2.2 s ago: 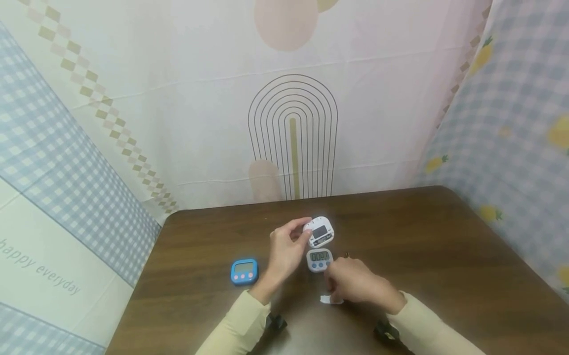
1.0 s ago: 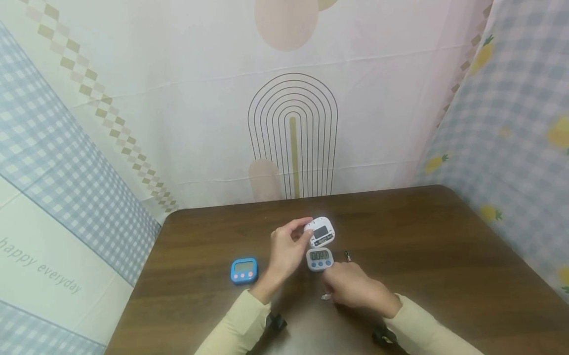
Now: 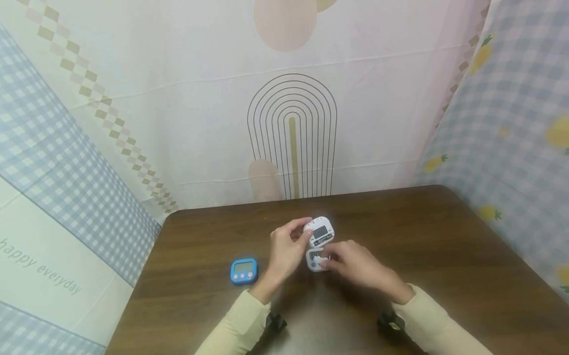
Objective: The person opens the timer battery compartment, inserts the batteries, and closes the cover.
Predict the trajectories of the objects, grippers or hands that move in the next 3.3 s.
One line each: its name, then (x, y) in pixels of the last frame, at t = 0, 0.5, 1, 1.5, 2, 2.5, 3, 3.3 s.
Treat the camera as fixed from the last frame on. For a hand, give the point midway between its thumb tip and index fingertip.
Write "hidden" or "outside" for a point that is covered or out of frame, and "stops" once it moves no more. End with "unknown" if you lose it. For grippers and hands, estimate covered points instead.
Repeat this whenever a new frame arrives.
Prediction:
white battery cover: (322, 260) (325, 251) (325, 246) (325, 243) stops
right hand: (324, 264) (325, 253) (328, 248) (330, 241) (328, 237) stops

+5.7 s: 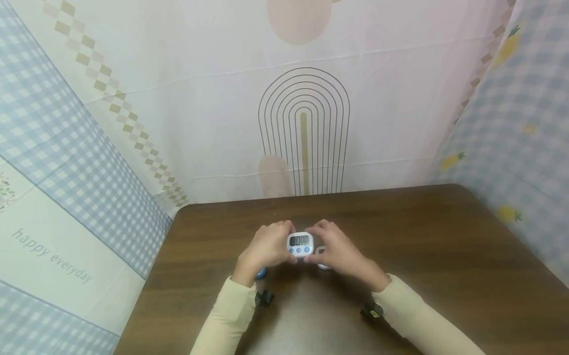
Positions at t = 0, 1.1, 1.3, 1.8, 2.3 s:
white digital timer: (300, 245) (300, 259) stops
left hand: (298, 247) (297, 260) stops
right hand: (307, 246) (310, 261) stops

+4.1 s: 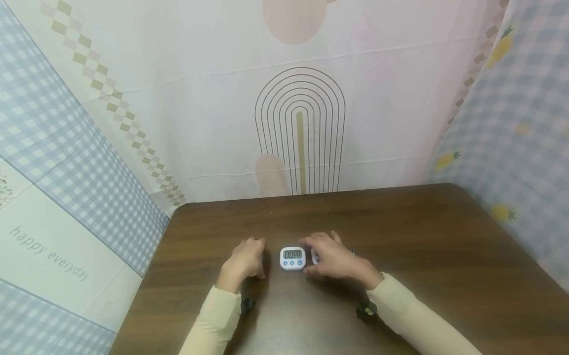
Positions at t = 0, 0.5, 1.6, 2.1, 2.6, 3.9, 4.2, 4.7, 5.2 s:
blue digital timer: (256, 258) (263, 256) (287, 234) (296, 227) (300, 226) (307, 226) (306, 228) stops
left hand: (266, 263) (267, 255) (297, 231) (303, 227) stops
right hand: (303, 256) (303, 255) (303, 232) (305, 225) (306, 226) (309, 228) (307, 230) stops

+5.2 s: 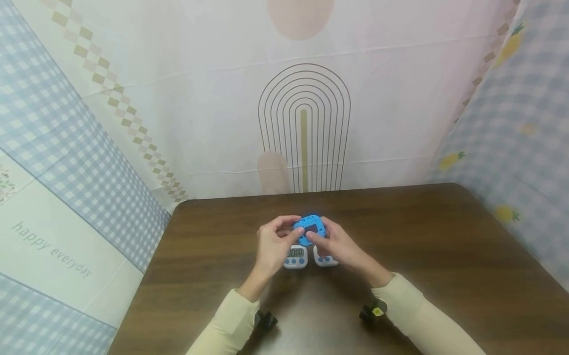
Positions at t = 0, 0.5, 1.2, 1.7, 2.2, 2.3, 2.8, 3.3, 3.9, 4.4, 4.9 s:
blue digital timer: (309, 230) (310, 231) (309, 228) (307, 225) stops
blue battery cover: hidden hidden hidden (312, 233) (313, 233) (312, 233) (306, 249) (307, 264) (308, 278) (312, 291) (315, 293)
left hand: (305, 223) (305, 224) (303, 221) (301, 218) stops
right hand: (307, 231) (308, 232) (307, 230) (307, 229) (315, 224) (316, 226) (313, 245) (310, 259) (313, 275) (319, 288) (319, 291)

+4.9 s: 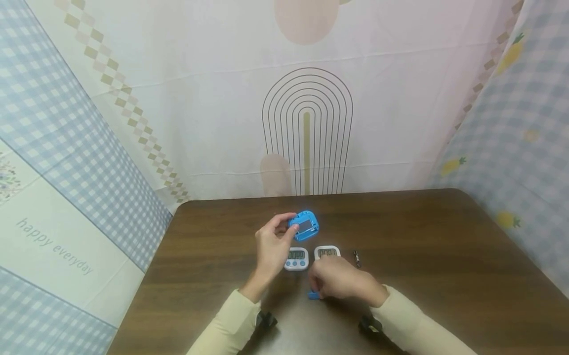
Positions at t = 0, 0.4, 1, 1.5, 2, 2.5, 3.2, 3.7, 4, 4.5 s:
small black battery: (357, 259) (357, 259) (357, 259) hidden hidden hidden hidden hidden hidden (335, 236)
right hand: (319, 293) (318, 292) (320, 283) (332, 269) (346, 256) (350, 253) (354, 254) (349, 250) (346, 244) (337, 238)

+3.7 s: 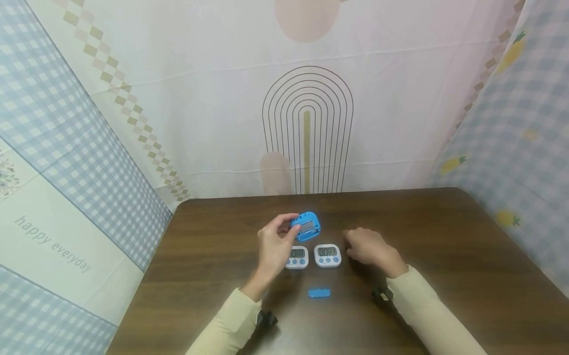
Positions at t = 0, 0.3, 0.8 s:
right hand: (349, 249) (346, 243) (337, 237)

